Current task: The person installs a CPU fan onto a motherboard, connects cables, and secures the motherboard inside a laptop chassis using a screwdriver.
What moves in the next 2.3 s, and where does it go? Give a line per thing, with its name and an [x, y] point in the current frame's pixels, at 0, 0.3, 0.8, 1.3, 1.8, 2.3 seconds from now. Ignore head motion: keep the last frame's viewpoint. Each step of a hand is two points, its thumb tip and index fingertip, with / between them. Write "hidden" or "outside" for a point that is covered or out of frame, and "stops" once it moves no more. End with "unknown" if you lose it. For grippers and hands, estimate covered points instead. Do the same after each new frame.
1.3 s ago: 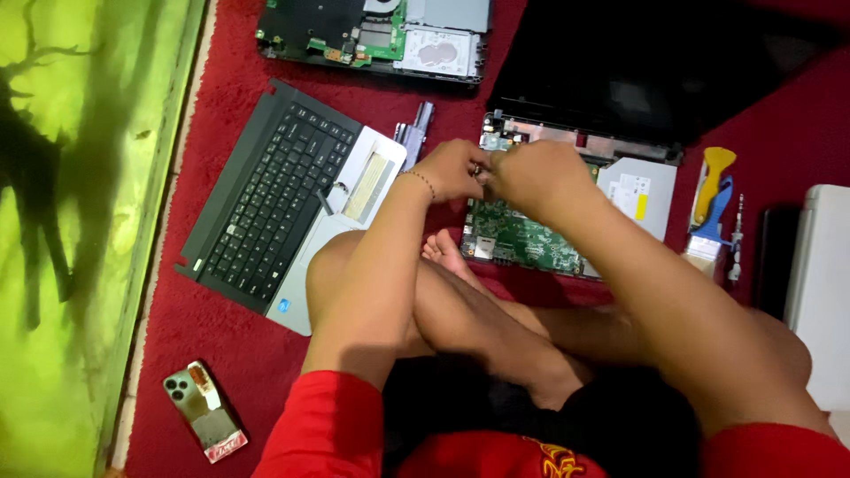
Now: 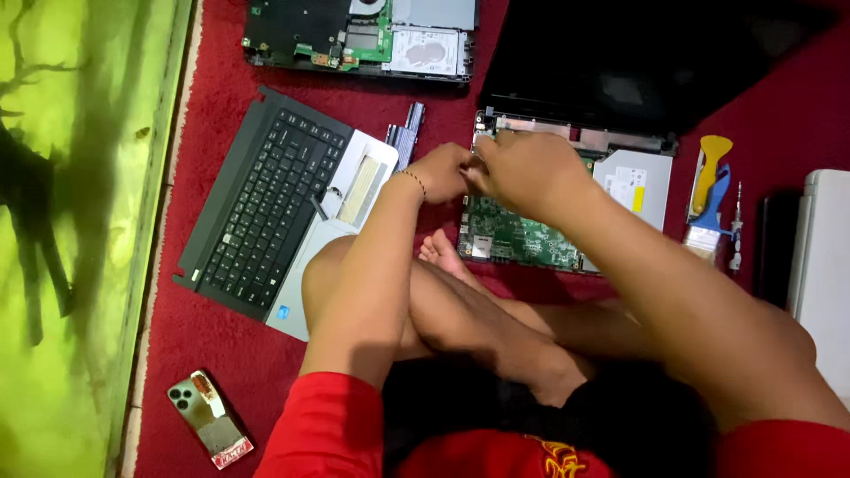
left hand: [474, 187]/[484, 186] [467, 193]/[482, 188] [474, 194]/[486, 182] [468, 192]/[486, 181] [458, 207]/[456, 203] [463, 204]/[456, 203]
right hand: [480, 168]/[491, 157] [489, 171]/[501, 175] [478, 192]/[483, 169] [490, 181]/[492, 177] [496, 178]/[489, 177] [494, 182]/[485, 177]

